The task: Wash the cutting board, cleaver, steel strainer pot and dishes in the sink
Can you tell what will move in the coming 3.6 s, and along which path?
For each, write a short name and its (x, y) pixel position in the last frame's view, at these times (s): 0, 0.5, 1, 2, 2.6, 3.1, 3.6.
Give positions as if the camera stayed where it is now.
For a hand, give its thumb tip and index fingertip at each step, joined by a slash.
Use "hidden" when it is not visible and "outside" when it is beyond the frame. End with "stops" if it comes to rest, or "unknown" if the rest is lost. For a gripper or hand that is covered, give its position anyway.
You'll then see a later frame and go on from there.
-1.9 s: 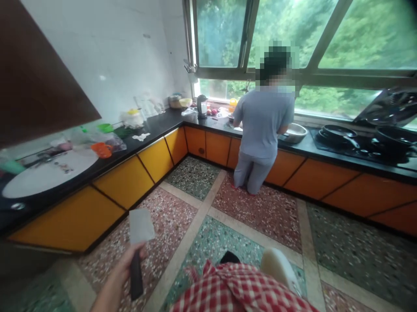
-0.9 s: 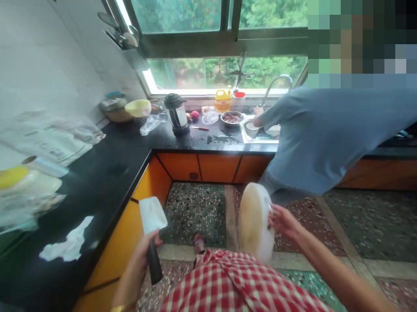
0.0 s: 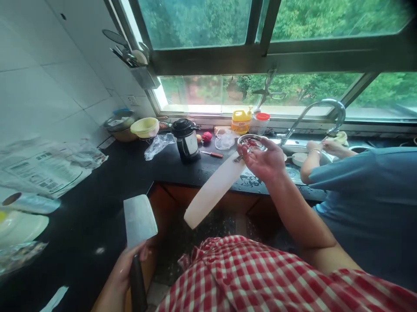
steel cleaver with black handle: (139, 236) (165, 184) (182, 166) (193, 160) (213, 162) stops
round white cutting board: (215, 188) (227, 180) (241, 177) (223, 176) (218, 172) stops
left hand: (149, 240)/(142, 258) (171, 191)/(163, 204) (182, 175)/(175, 183) (193, 167)/(186, 173) (213, 167)/(208, 168) (211, 163)/(209, 160) (277, 162)/(274, 166)
right hand: (257, 137)/(250, 137) (265, 124)/(259, 123) (288, 144)/(287, 139) (253, 194)/(252, 193) (247, 189)/(244, 191) (274, 210)/(269, 210) (299, 217)/(295, 218)

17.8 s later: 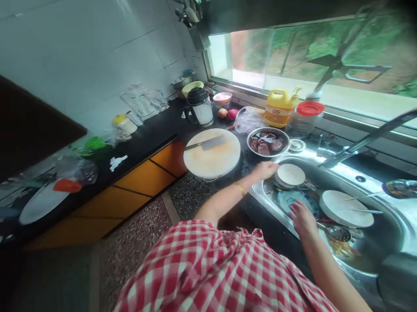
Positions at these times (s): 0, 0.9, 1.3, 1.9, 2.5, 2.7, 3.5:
steel cleaver with black handle: (208, 143) (211, 150) (239, 182) (302, 220) (317, 206) stops
round white cutting board: (212, 153) (213, 160) (239, 196) (294, 241) (308, 226) stops
left hand: (277, 166)/(280, 169) (192, 150)/(194, 154) (214, 179)/(215, 178) (267, 197)/(266, 193) (279, 186)/(277, 185) (279, 185)/(275, 186) (285, 196)/(293, 193)
right hand: (287, 201)/(288, 199) (227, 183)/(225, 185) (259, 238)/(254, 245) (307, 304)/(298, 311) (318, 277)/(305, 285) (321, 278)/(310, 288) (316, 285)/(314, 286)

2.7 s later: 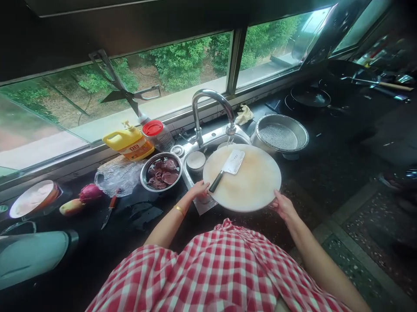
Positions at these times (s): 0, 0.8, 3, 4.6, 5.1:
steel cleaver with black handle: (229, 166) (230, 166) (239, 165) hidden (230, 159)
brownish dishcloth: (111, 164) (111, 164) (108, 149) (225, 149) (223, 149)
left hand: (210, 183)/(209, 185) (220, 183)/(218, 176) (105, 151)/(101, 151) (227, 154)/(230, 152) (227, 154)/(229, 153)
right hand: (272, 189)/(277, 197) (274, 193)/(274, 193) (247, 183)/(249, 182) unknown

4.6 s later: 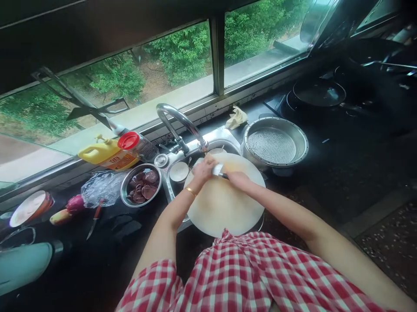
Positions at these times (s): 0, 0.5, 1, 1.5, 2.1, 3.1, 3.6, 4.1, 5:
brownish dishcloth: (209, 160) (206, 162) (213, 162) (199, 163) (216, 162) (217, 166) (202, 157) (189, 151) (196, 161)
left hand: (211, 167)/(216, 164) (210, 168)/(214, 165) (210, 167)/(214, 163) (208, 168)/(210, 165) (216, 167)/(221, 162) (215, 171)/(220, 167) (206, 166)/(210, 160) (192, 157)/(191, 145) (198, 169)/(205, 160)

